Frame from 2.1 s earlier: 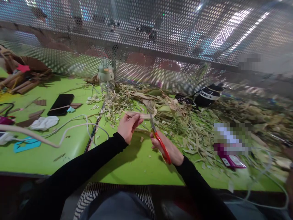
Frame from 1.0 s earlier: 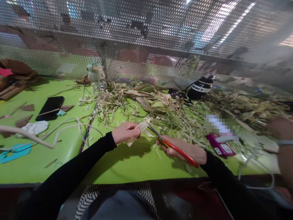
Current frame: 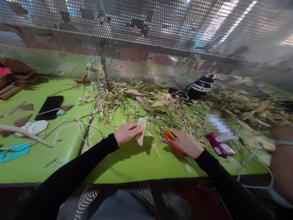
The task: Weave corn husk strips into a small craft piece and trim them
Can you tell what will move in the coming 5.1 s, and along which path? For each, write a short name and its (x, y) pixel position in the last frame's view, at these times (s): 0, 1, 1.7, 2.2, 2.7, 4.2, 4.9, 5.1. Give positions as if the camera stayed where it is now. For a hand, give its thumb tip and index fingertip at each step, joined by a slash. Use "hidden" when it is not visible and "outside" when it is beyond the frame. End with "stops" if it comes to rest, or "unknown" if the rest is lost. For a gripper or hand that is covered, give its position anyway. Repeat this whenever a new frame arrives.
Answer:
wide pale corn husk piece: (141, 131) (140, 122) (140, 130) (138, 132) (139, 128) (134, 128) (140, 132) (138, 139)
thin pale husk strand: hidden hidden hidden hidden hidden (154, 145) (140, 151) (140, 151)
left hand: (144, 129)/(143, 135) (138, 125)/(135, 125) (139, 126)/(136, 130) (138, 126)/(135, 128) (138, 128)/(136, 129) (136, 124)/(134, 124) (143, 132)/(139, 127) (142, 128)/(138, 128)
right hand: (161, 138)/(170, 139) (139, 122)/(141, 125) (142, 123)/(141, 126) (138, 129)/(140, 129) (140, 129)/(141, 132) (152, 129)/(154, 130) (141, 127)/(142, 128) (137, 133)/(139, 134)

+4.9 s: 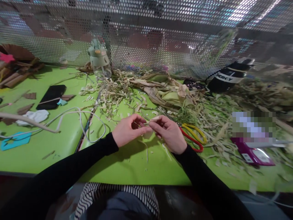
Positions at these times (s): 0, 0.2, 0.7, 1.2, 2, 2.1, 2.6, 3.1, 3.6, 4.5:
wide pale corn husk piece: (147, 129) (144, 137) (145, 139) (143, 142) (143, 137) (144, 137) (141, 138) (141, 141) (147, 129) (142, 138)
left hand: (151, 128)/(145, 122) (149, 124)/(145, 124) (146, 126)/(145, 129) (147, 125)/(144, 130) (146, 128)/(146, 130) (147, 129)/(146, 130) (146, 128)/(145, 131) stops
right hand: (149, 123)/(150, 124) (143, 129)/(145, 130) (148, 126)/(147, 124) (149, 130)/(147, 130) (149, 128)/(149, 128) (149, 127)/(149, 128) (149, 128)/(148, 128) (151, 131)/(146, 132) (150, 129)/(149, 128) (151, 130)/(146, 129)

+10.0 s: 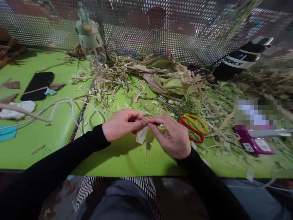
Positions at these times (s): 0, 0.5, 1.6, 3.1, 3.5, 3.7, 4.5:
wide pale corn husk piece: (142, 133) (144, 132) (143, 131) (146, 124) (145, 129) (145, 128) (147, 126)
right hand: (150, 123)/(147, 122) (151, 124)/(147, 124) (151, 125)/(147, 126) (150, 124)/(149, 122) (151, 124)/(148, 124) (150, 124)/(148, 125) (152, 126)/(149, 128)

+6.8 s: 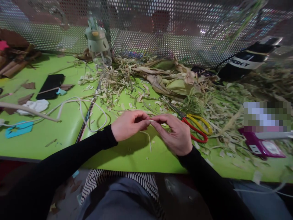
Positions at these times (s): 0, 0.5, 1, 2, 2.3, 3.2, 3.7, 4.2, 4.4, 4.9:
wide pale corn husk piece: (150, 121) (154, 117) (153, 115) (154, 114) (155, 115) (149, 120) (148, 124) (151, 120) (151, 117) (152, 117)
narrow corn husk strip: hidden (126, 125) (130, 119) (142, 122) (140, 124) (137, 120) (136, 120) (139, 121) (142, 118) (146, 111)
left hand: (152, 121)/(149, 124) (131, 110)/(133, 108) (125, 115)/(124, 116) (150, 118)/(147, 115) (150, 118)/(148, 117) (150, 120)/(145, 119) (149, 121)/(146, 120) (148, 126)/(146, 120) (150, 124)/(146, 109) (149, 122)/(147, 112)
right hand: (151, 122)/(150, 121) (155, 119)/(156, 118) (155, 116)/(156, 116) (153, 120)/(153, 118) (159, 117)/(159, 114) (151, 122)/(150, 120) (151, 124)/(148, 125) (150, 123)/(154, 121) (154, 118)/(159, 117) (156, 118)/(162, 118)

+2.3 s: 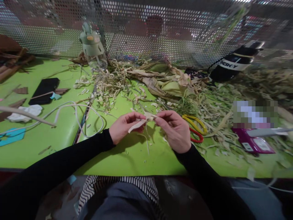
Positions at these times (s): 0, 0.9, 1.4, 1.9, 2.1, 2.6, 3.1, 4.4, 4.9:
wide pale corn husk piece: (152, 117) (146, 122) (145, 126) (147, 122) (148, 119) (149, 119) (148, 120) (145, 127) (143, 127)
narrow corn husk strip: (137, 126) (134, 122) (133, 122) (135, 123) (139, 120) (143, 113) (142, 116) (142, 139) (138, 128)
left hand: (146, 120)/(145, 119) (146, 122)/(142, 121) (145, 123)/(142, 122) (145, 128)/(143, 122) (146, 126)/(142, 111) (145, 124)/(144, 114) (147, 124)/(146, 118) (144, 124)/(141, 117) (142, 127)/(141, 127)
right hand: (155, 118)/(155, 116) (148, 124)/(146, 122) (147, 126)/(145, 127) (147, 125)/(150, 122) (150, 120)/(155, 119) (152, 119)/(158, 119) (150, 121)/(159, 121) (147, 127)/(145, 129) (146, 126)/(146, 129)

